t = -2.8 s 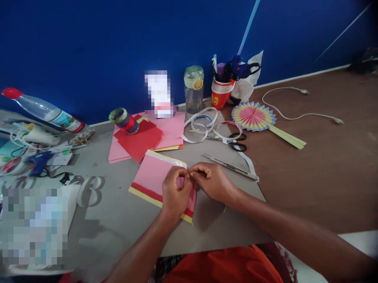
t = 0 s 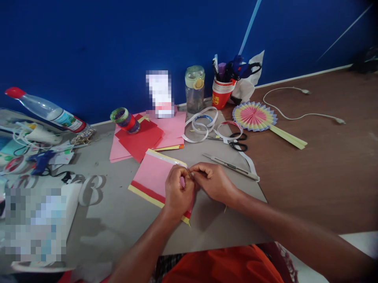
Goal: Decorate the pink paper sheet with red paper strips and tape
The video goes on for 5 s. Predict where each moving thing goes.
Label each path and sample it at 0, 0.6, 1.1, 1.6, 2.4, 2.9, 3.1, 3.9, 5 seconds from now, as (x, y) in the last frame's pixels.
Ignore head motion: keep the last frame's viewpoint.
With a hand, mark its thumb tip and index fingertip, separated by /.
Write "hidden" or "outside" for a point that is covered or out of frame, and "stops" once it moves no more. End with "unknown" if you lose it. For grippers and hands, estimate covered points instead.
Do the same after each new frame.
pink paper sheet with red and yellow strips: (162, 184) (163, 185) (166, 193) (169, 190) (169, 190) (170, 190) (170, 189) (168, 191) (171, 194)
left hand: (186, 176)/(189, 181) (186, 173)/(188, 172) (187, 172)/(188, 169) (186, 174)/(190, 175) (187, 174)/(190, 174) (187, 174)/(191, 176) (188, 174)/(191, 176) (184, 171)/(185, 170) (187, 173)/(192, 173)
right hand: (194, 174)/(185, 176) (192, 172)/(188, 174) (193, 174)/(190, 174) (193, 171)/(192, 178) (191, 171)/(192, 178) (190, 175)/(193, 176) (191, 174)/(193, 176) (191, 177)/(188, 176) (195, 168)/(195, 168)

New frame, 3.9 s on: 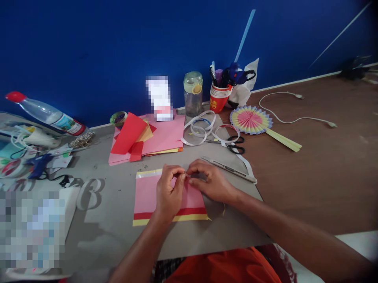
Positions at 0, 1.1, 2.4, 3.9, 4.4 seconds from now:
left hand: (183, 174)/(184, 173) (186, 176)/(191, 175) (188, 177)/(189, 183) stops
right hand: (190, 179)/(187, 179) (194, 171)/(194, 171) (195, 176)/(191, 179) (194, 177)/(188, 182) (194, 177)/(186, 180)

